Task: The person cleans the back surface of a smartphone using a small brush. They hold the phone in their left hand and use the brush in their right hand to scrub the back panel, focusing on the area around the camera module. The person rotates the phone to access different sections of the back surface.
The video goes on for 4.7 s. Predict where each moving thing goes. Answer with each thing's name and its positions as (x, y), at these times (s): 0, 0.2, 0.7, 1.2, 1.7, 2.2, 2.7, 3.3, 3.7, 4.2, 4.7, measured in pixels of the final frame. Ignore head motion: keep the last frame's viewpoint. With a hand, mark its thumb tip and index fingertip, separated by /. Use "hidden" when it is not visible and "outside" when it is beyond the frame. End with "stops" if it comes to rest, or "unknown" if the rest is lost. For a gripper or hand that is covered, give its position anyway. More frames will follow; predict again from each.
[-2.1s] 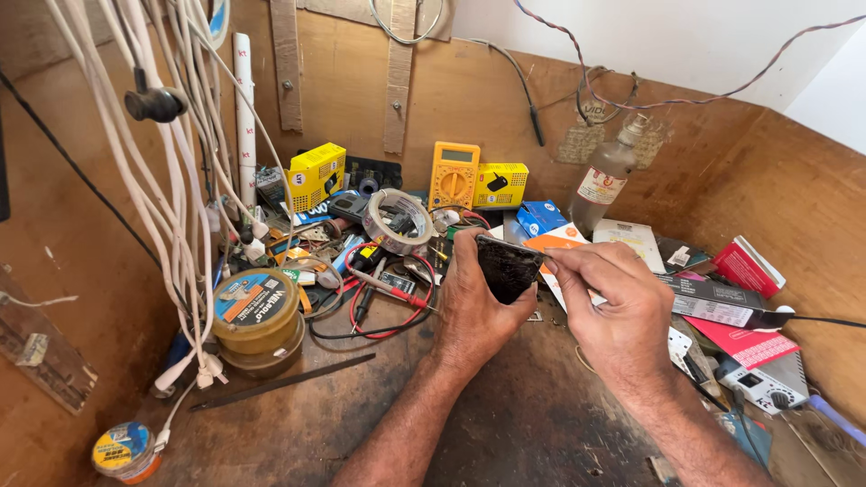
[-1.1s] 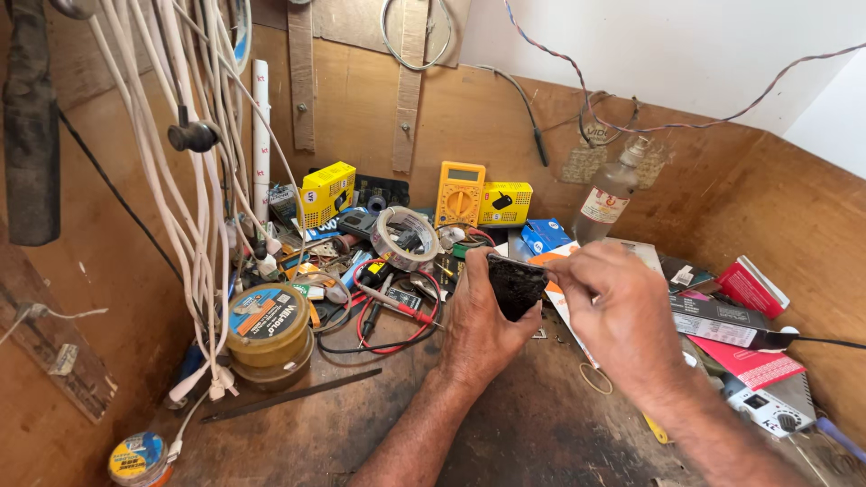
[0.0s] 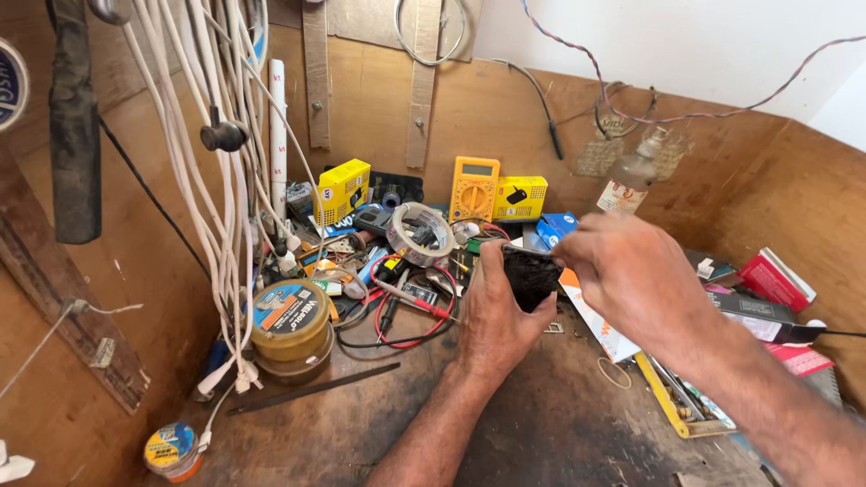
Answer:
small thin cleaning brush tool: (567, 262) (564, 261) (617, 269) (614, 271) (613, 267) (605, 269) (554, 259) (597, 256) (599, 262) (603, 269) (606, 276)
left hand: (552, 295)/(505, 242) (552, 294)/(508, 245) (553, 297)/(506, 254) stops
right hand: (575, 265)/(562, 256) (581, 276)/(568, 256) (585, 264)/(584, 252) (578, 267)/(572, 253) (579, 264)/(567, 250) (578, 265)/(564, 248) (577, 287)/(557, 251) (571, 259)/(564, 246) (564, 294)/(553, 255) (574, 289)/(557, 262) (572, 269)/(560, 252)

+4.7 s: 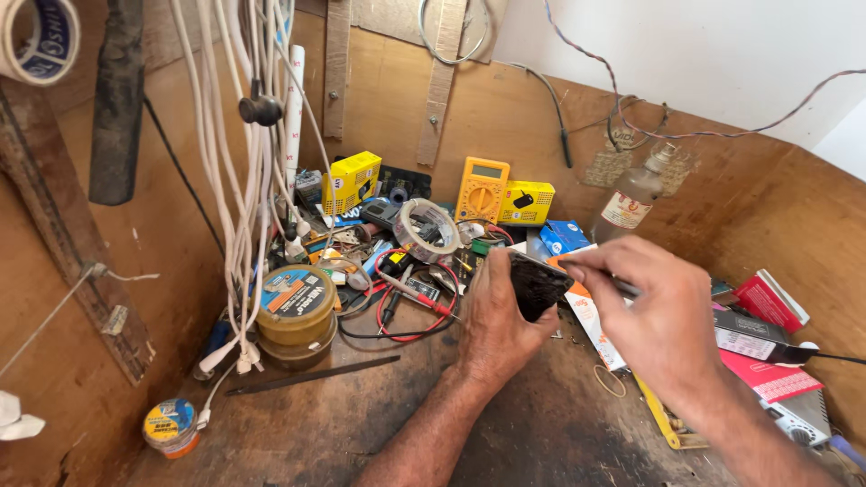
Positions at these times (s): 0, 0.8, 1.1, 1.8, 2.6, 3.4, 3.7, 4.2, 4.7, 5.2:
black smartphone: (537, 285) (536, 285) (535, 285) (530, 286) (544, 285) (563, 288) (516, 256) (509, 301) (488, 326) (483, 331)
small thin cleaning brush tool: (616, 284) (603, 276) (595, 283) hidden hidden (642, 297) (686, 299) (592, 345) (575, 349) (528, 301)
left hand: (550, 302)/(513, 257) (552, 307)/(513, 259) (549, 305)/(512, 260) (549, 298)/(512, 264) (553, 306)/(520, 265) (561, 312)/(547, 259) (544, 266)/(488, 235) (457, 237)/(488, 234) (455, 249)/(468, 274) (443, 257)/(458, 284)
right hand: (582, 275)/(571, 258) (567, 274)/(561, 257) (570, 272)/(560, 261) (553, 304)/(545, 253) (566, 267)/(561, 260) (600, 291)/(596, 284) (657, 284)/(659, 274) (573, 328)/(571, 320) (551, 337)/(551, 326) (506, 303)/(501, 290)

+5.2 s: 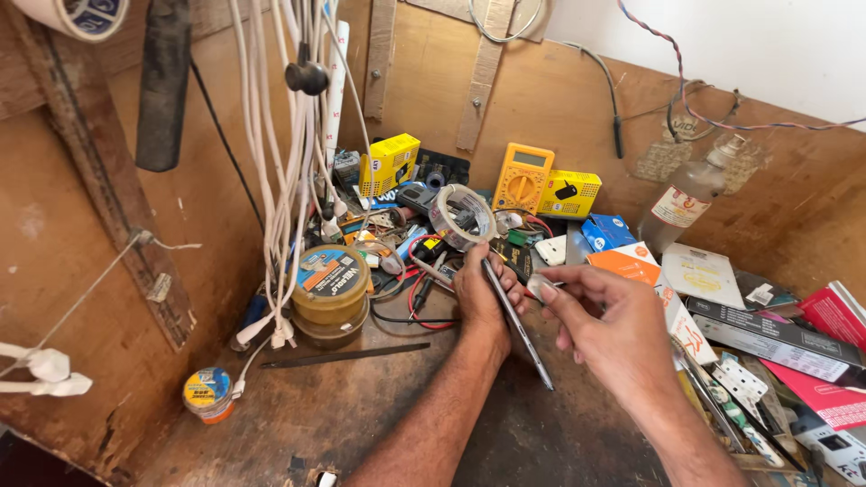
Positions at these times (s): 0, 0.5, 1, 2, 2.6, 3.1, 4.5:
small thin cleaning brush tool: (568, 294) (536, 279) (528, 280) (529, 288) (538, 306) (549, 328) (523, 313)
right hand: (545, 294)/(539, 281) (511, 274)/(509, 266) (507, 277)/(505, 271) (509, 288)/(507, 280) (517, 303)/(517, 293) (522, 321)/(520, 310) (510, 295)/(506, 294)

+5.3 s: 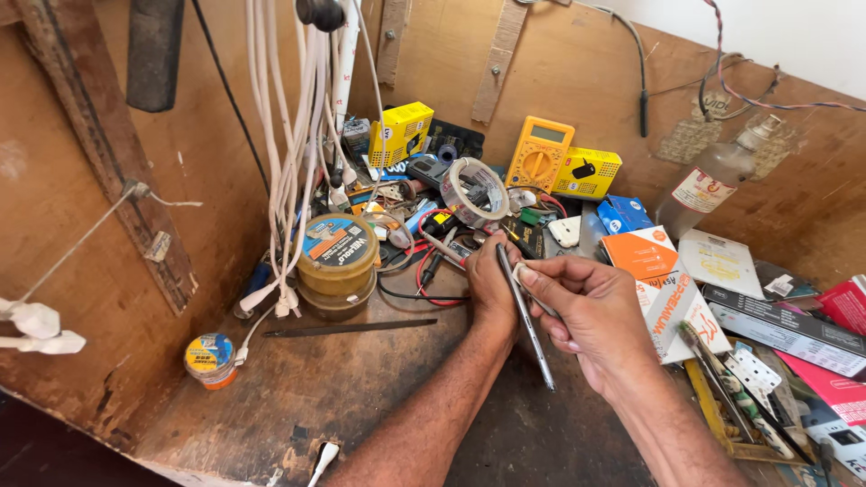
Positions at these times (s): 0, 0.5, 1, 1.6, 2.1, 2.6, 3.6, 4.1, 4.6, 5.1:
small thin cleaning brush tool: (541, 300) (553, 298) (547, 288) (546, 288) (554, 299) (556, 287) (565, 287) (575, 264) (547, 261) (544, 260)
right hand: (530, 277)/(525, 275) (527, 277)/(529, 261) (530, 275)/(526, 272) (529, 278)/(525, 276) (531, 282)/(533, 267) (532, 278)/(529, 276) (547, 279)/(548, 268) (555, 263)/(551, 258) (522, 256)/(521, 256) (526, 257)/(523, 255)

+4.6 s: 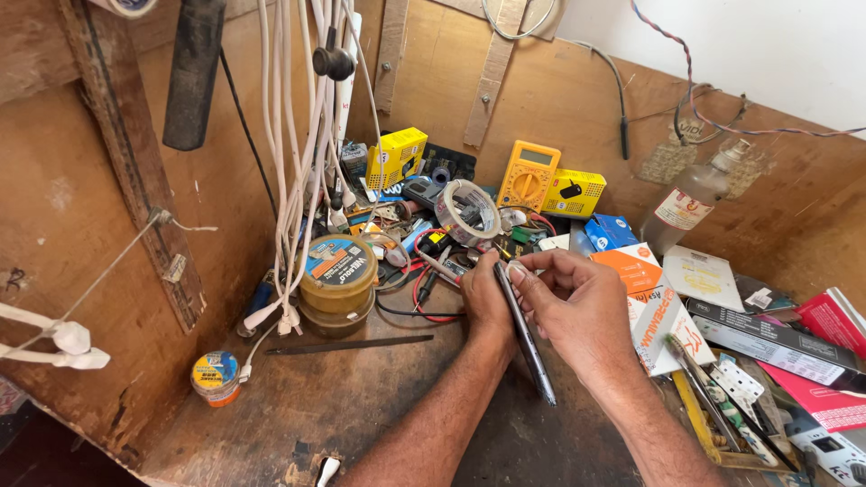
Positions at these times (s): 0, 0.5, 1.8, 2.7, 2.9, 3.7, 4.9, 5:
black smartphone: (525, 333) (526, 331) (527, 336) (548, 337) (550, 334) (573, 323) (512, 256) (516, 255)
small thin cleaning brush tool: (539, 277) (536, 276) (533, 282) (590, 291) (578, 320) (662, 315) (598, 318) (600, 321)
left hand: (490, 253)/(505, 276) (490, 252)/(507, 275) (495, 251)/(511, 280) (495, 241)/(511, 276) (504, 239)/(518, 279) (602, 295)/(608, 300) (540, 232)/(507, 224) (545, 236)/(510, 223)
right hand: (515, 272)/(514, 273) (518, 274)/(516, 272) (517, 273)/(517, 278) (548, 307)/(578, 289) (543, 339)/(571, 322) (631, 323)/(634, 297) (578, 295)/(574, 294) (580, 297)/(578, 290)

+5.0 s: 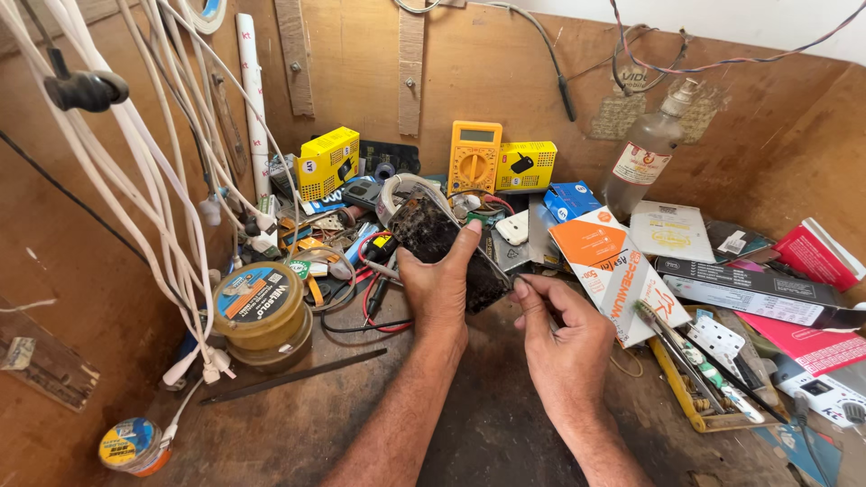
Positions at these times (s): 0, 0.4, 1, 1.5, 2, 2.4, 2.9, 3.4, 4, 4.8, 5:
black smartphone: (449, 252) (452, 254) (455, 254) (451, 254) (450, 253) (449, 256) (452, 250) (566, 276) (541, 293) (492, 311) (495, 308)
small thin cleaning brush tool: (547, 308) (549, 310) (544, 318) (521, 314) (532, 307) (524, 309) (552, 309) (576, 308) (602, 308) (544, 328) (521, 299)
left hand: (473, 227)/(439, 218) (483, 234)/(443, 220) (493, 239)/(444, 227) (489, 239)/(440, 228) (489, 240)/(440, 228) (490, 240)/(439, 224) (487, 229)/(433, 230) (557, 277)/(557, 263) (489, 242)/(506, 239) (426, 242)/(452, 259) (432, 243)/(452, 251)
right hand: (520, 286)/(519, 278) (528, 297)/(522, 288) (523, 303)/(524, 297) (512, 307)/(520, 304) (515, 296)/(516, 296) (511, 297)/(518, 298) (541, 299)/(545, 298) (604, 245)/(567, 285) (553, 300)/(558, 302) (508, 259)/(499, 271) (484, 257)/(476, 258)

